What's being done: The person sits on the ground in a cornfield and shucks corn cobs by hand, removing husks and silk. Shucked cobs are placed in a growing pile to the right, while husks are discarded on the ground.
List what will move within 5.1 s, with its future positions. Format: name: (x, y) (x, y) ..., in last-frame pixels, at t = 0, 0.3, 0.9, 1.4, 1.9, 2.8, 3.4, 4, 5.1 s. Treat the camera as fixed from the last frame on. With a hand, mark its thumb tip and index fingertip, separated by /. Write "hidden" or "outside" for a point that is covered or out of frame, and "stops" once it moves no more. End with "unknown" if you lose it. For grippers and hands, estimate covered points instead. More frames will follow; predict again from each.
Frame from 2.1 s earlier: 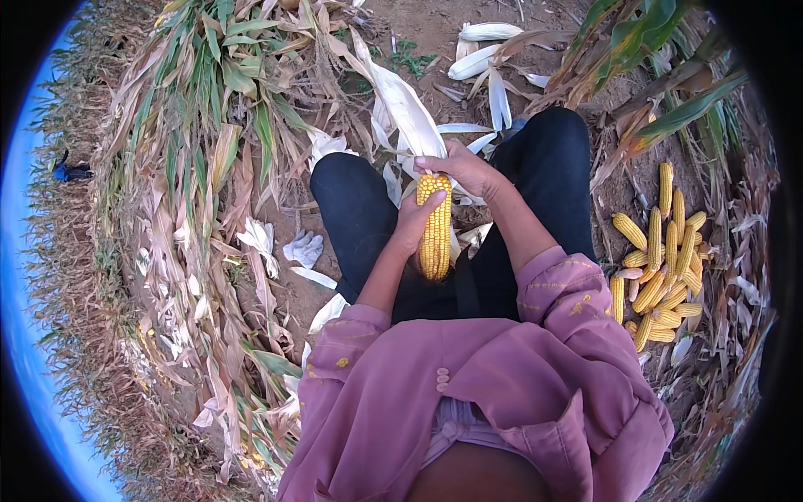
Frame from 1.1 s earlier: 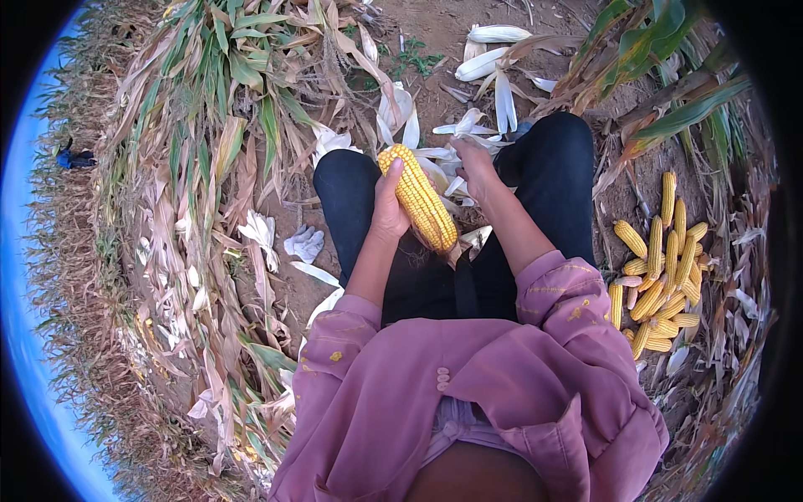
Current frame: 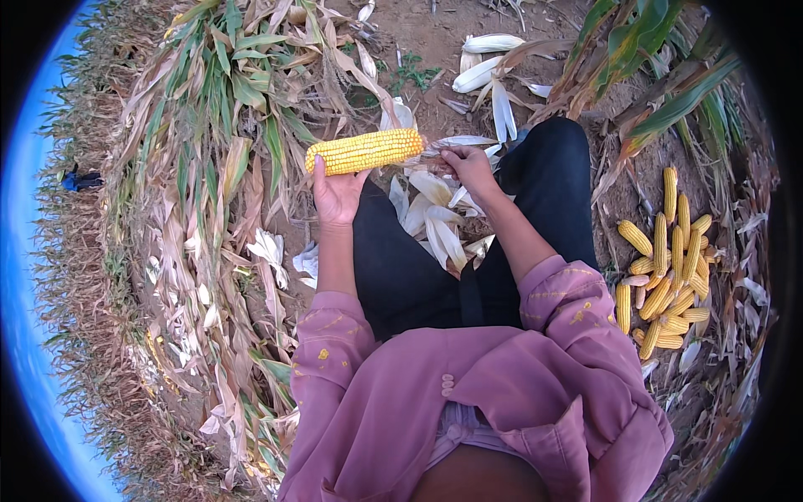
yellow shucked corn cob: (365, 151) (362, 149) (391, 161) (460, 109) (649, 216) hidden hidden hidden hidden
left hand: (314, 158)/(334, 140) (311, 158)/(334, 139) (351, 151)/(373, 142) (377, 156)/(390, 153) (430, 200)/(430, 194) (435, 206)/(419, 174) (455, 241)/(455, 228) (458, 246)/(456, 237) (441, 161)/(440, 157)
right hand: (440, 156)/(436, 155) (447, 193)/(446, 185) (410, 189)/(420, 164) (471, 137)/(459, 138) (653, 222)/(633, 216) (558, 114)/(560, 99) (543, 124)/(545, 115) (544, 123)/(545, 115) (502, 110)/(498, 98)

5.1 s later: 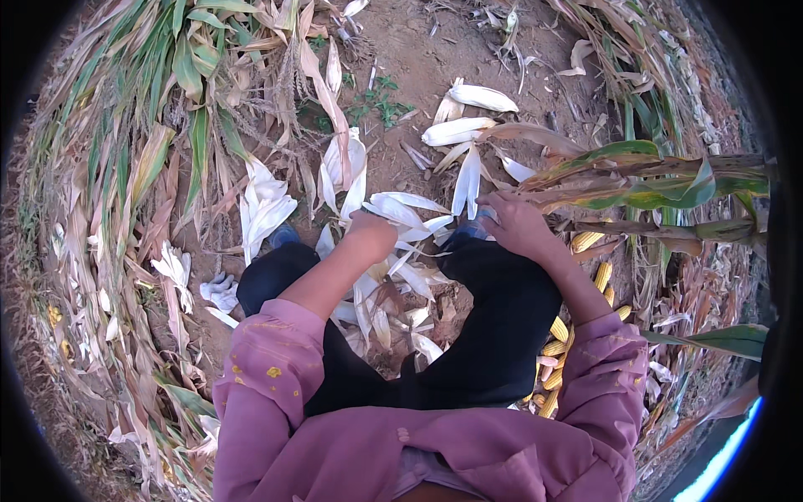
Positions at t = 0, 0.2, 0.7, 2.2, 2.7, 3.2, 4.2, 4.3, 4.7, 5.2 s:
large corn ear with white husk: (458, 131) (458, 131) (464, 132) (376, 120) (336, 118) (372, 123) (392, 121) (392, 122) (392, 132) (411, 135)
left hand: (394, 243)/(393, 234) (409, 246)/(412, 235) (386, 259)/(393, 237) (368, 111)/(376, 103) (309, 103)/(328, 89) (358, 110)/(368, 101) (367, 115)/(388, 117) (366, 114)/(386, 119) (353, 107)/(377, 112) (384, 127)/(383, 112)
right hand: (486, 215)/(486, 197) (473, 168)/(463, 151) (445, 139)/(430, 120) (428, 131)/(413, 132) (414, 156)/(409, 144) (383, 140)/(385, 134) (387, 141)/(402, 122) (386, 139)/(400, 124) (375, 159)/(399, 127) (388, 136)/(423, 113)

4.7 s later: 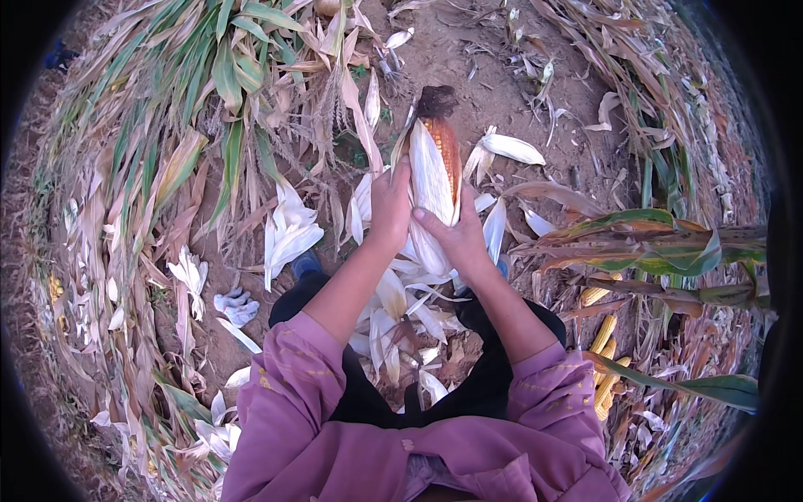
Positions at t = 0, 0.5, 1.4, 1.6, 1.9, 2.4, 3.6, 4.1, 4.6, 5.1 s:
large corn ear with white husk: (434, 188) (453, 193) (462, 204) (463, 206) (461, 206) (467, 208) (521, 221) (421, 234) (417, 240) (422, 253)
left hand: (400, 158)/(421, 165) (429, 184)/(428, 168) (436, 178)/(438, 166) (428, 169)/(429, 161) (423, 172)/(432, 165) (422, 168)/(429, 161) (453, 188)/(460, 216) (437, 182)/(419, 170) (443, 200)/(416, 168) (448, 223)/(429, 185)
right hand: (417, 214)/(440, 182) (431, 193)/(464, 171) (444, 189)/(474, 172) (444, 190)/(472, 175) (430, 203)/(455, 185) (451, 192)/(459, 188) (511, 214)/(546, 205) (410, 299)/(394, 273) (456, 214)/(474, 189) (510, 176)/(530, 166)

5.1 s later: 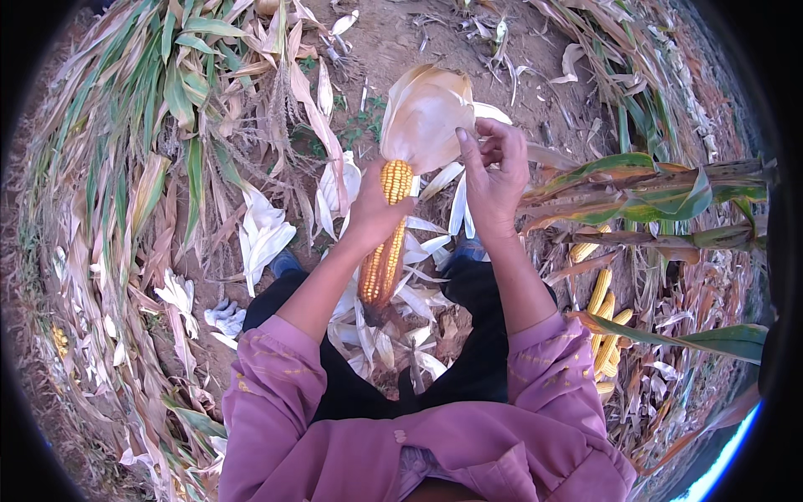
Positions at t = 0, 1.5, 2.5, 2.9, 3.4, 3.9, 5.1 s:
large corn ear with white husk: (386, 235) (366, 237) (382, 255) (379, 252) (372, 271) (334, 391) (349, 445)
left hand: (409, 199)/(383, 163) (380, 173)/(389, 160) (422, 219)/(412, 193) (418, 209)/(406, 190) (401, 226)/(386, 199) (359, 348)/(334, 312) (356, 411)/(370, 401)
right hand: (459, 139)/(478, 125) (399, 263)/(378, 253) (478, 125)/(478, 124) (476, 121)/(473, 114) (415, 174)/(419, 159) (374, 279)/(368, 257) (345, 372)/(347, 345)

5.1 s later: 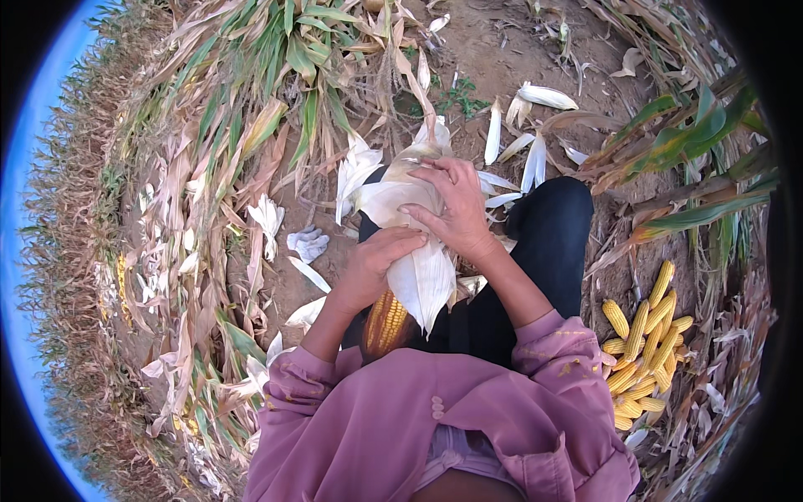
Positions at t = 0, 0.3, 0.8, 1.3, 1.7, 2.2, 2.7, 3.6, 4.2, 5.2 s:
large corn ear with white husk: (393, 295) (392, 299) (386, 291) (390, 293) (393, 293) (393, 292) (393, 293) (374, 287) (404, 229) (420, 166)
left hand: (410, 265)/(425, 239) (409, 284)/(420, 254) (405, 183)/(409, 182) (416, 191)/(416, 193) (404, 181)/(413, 181) (405, 176)/(415, 184) (400, 178)/(410, 186) (379, 265)/(384, 222) (383, 169)/(405, 155) (400, 117)/(418, 107)
right hand: (411, 206)/(418, 171) (407, 177)/(411, 154) (436, 193)/(455, 164) (441, 206)/(445, 194) (463, 188)/(444, 191) (477, 183)/(448, 189) (453, 206)/(442, 199) (453, 223)/(449, 203) (432, 240)/(429, 238) (478, 179)/(479, 159)

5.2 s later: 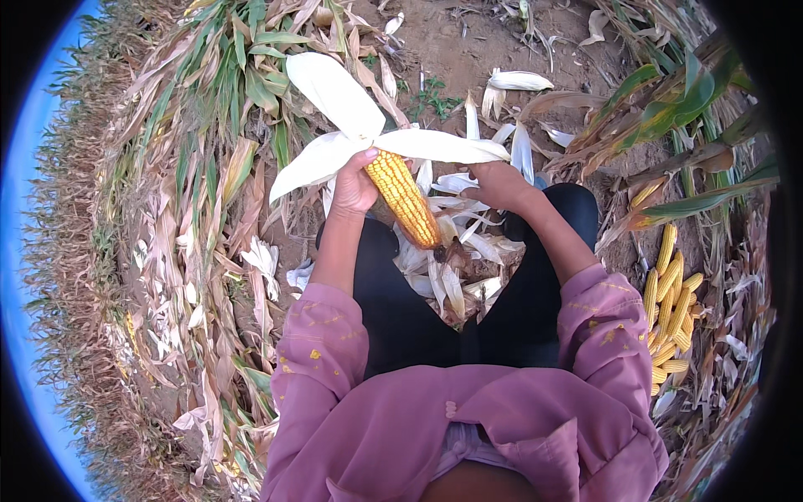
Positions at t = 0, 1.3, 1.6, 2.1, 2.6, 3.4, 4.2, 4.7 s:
large corn ear with white husk: (403, 198) (440, 154) (442, 159) (395, 133) (394, 125) (374, 124) (375, 124) (365, 121)
left hand: (371, 152)/(388, 134) (417, 91)/(451, 100) (409, 94)/(450, 96) (340, 87)/(368, 80) (359, 81)/(384, 87) (331, 91)/(351, 93) (330, 93)/(347, 96) (315, 102)/(326, 102)
right hand: (464, 194)/(462, 171) (460, 46)/(454, 79) (491, 48)/(489, 68) (476, 63)/(470, 71) (398, 111)/(407, 134) (460, 79)/(468, 80) (416, 110)/(420, 108) (430, 107)/(437, 108)

